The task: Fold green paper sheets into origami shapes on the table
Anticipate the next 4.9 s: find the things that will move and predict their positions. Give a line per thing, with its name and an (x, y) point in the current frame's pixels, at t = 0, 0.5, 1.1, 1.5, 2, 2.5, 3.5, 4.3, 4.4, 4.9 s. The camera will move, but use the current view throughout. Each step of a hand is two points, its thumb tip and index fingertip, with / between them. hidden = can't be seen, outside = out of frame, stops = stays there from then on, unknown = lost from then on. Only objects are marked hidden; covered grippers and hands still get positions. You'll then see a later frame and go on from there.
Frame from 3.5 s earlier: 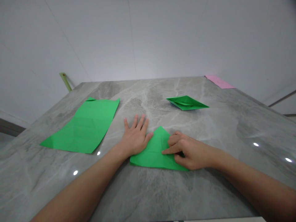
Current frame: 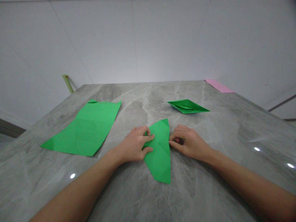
partly folded green origami paper: (158, 149) (160, 149) (159, 142) (159, 141) (156, 141) (153, 146) (151, 146) (157, 144) (157, 144) (159, 141)
left hand: (151, 150)/(156, 139) (156, 150)/(159, 144) (155, 146)/(156, 133) unknown
right hand: (170, 141)/(172, 145) (169, 142)/(167, 141) (168, 149)/(161, 144) (165, 164)/(159, 129) (163, 156)/(155, 138) (164, 158)/(155, 148) (167, 143)/(162, 136) (163, 140)/(165, 142) (164, 144)/(164, 143) (168, 141)/(169, 145)

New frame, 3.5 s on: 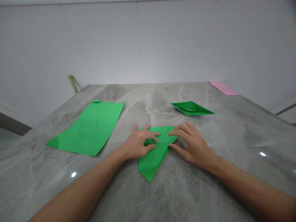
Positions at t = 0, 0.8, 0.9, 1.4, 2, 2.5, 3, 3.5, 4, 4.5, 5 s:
partly folded green origami paper: (154, 148) (160, 145) (160, 146) (162, 143) (164, 147) (165, 146) (165, 145) (162, 142) (163, 145) (161, 152) (163, 159)
left hand: (155, 145)/(158, 146) (159, 160)/(163, 151) (155, 155)/(162, 153) (152, 143)/(155, 140) (151, 143)/(161, 142) (161, 152)/(166, 145) (160, 158)/(170, 147) (159, 165)/(167, 146) (164, 160)/(162, 152) (161, 153)/(172, 147) (164, 159)/(170, 154)
right hand: (170, 145)/(165, 138) (167, 142)/(168, 144) (167, 146)/(167, 145) (171, 143)/(172, 147) (171, 140)/(174, 144) (171, 139)/(174, 140) (173, 136)/(170, 132) (160, 163)/(157, 139) (169, 145)/(168, 127) (173, 141)/(178, 117) (182, 132)/(183, 116)

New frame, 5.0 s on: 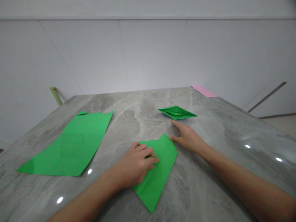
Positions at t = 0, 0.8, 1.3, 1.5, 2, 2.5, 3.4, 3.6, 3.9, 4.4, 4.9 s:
partly folded green origami paper: (154, 168) (156, 172) (153, 164) (155, 168) (159, 171) (161, 172) (160, 171) (161, 172) (161, 173) stops
left hand: (154, 168)/(160, 162) (157, 175)/(163, 156) (153, 163)/(153, 146) (155, 170)/(157, 151) (157, 175)/(159, 153) (160, 182)/(156, 144) (157, 159)/(158, 143) (157, 157)/(157, 141) (157, 155)/(157, 140) stops
right hand: (170, 137)/(170, 121) (167, 134)/(164, 128) (166, 139)/(162, 135) (167, 142)/(161, 138) (162, 145)/(155, 142) (158, 146)/(153, 136) (161, 161)/(166, 169) (162, 166)/(169, 172) (165, 173)/(171, 178) (168, 186)/(175, 187) (173, 199)/(181, 200)

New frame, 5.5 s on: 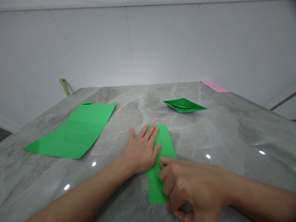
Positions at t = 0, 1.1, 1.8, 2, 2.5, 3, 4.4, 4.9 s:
partly folded green origami paper: (160, 164) (161, 175) (161, 173) (161, 172) (162, 172) (161, 172) (161, 172) (161, 166)
left hand: (160, 145)/(158, 129) (154, 165)/(166, 147) (165, 192)/(163, 143) (167, 180)/(163, 143) (164, 169)/(161, 143) (165, 166)/(159, 142) (168, 181)/(163, 148) (166, 173)/(157, 136)
right hand: (182, 216)/(190, 212) (171, 176)/(179, 180) (167, 171)/(175, 176) (164, 168)/(173, 172) (164, 160)/(171, 165) (162, 153)/(168, 159) (159, 136)/(160, 139) (162, 136)/(156, 130)

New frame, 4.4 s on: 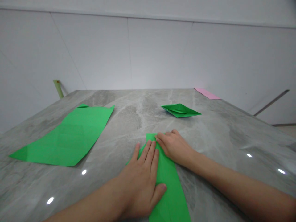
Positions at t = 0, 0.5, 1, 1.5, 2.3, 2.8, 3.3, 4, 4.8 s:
partly folded green origami paper: (161, 177) (161, 171) (160, 172) (161, 172) (161, 172) (160, 171) (160, 171) (160, 171) (159, 175)
left hand: (168, 186)/(162, 152) (166, 178)/(156, 140) (157, 156)/(157, 140) (159, 155)/(159, 140) (161, 159)/(157, 139) (165, 163)/(156, 139) (168, 166)/(156, 138) (171, 176)/(156, 138) (160, 183)/(158, 146)
right hand: (158, 140)/(159, 143) (161, 140)/(155, 135) (163, 154)/(167, 159) (162, 161)/(167, 167) (164, 178)/(166, 182) (166, 189)/(168, 190) (168, 195)/(170, 198) outside (171, 177)/(171, 184)

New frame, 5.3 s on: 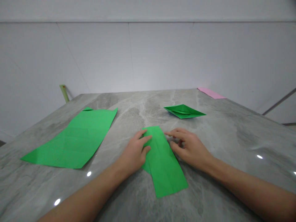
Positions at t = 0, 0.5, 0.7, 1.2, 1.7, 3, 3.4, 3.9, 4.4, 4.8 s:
partly folded green origami paper: (160, 160) (154, 158) (154, 160) (166, 142) (154, 153) (159, 139) (159, 141) stops
left hand: (149, 147)/(153, 137) (142, 136)/(147, 134) (144, 134)/(149, 135) (151, 138)/(156, 131) (147, 144)/(144, 121) (146, 139)/(146, 144) (145, 140)/(142, 146) (141, 135)/(135, 144) (140, 141)/(136, 143) (139, 136)/(133, 145)
right hand: (172, 145)/(163, 139) (170, 150)/(154, 147) (166, 152)/(154, 152) (179, 130)/(173, 126) (169, 148)/(157, 145) (170, 140)/(170, 143) (171, 144)/(176, 147) (170, 138)/(174, 141) stops

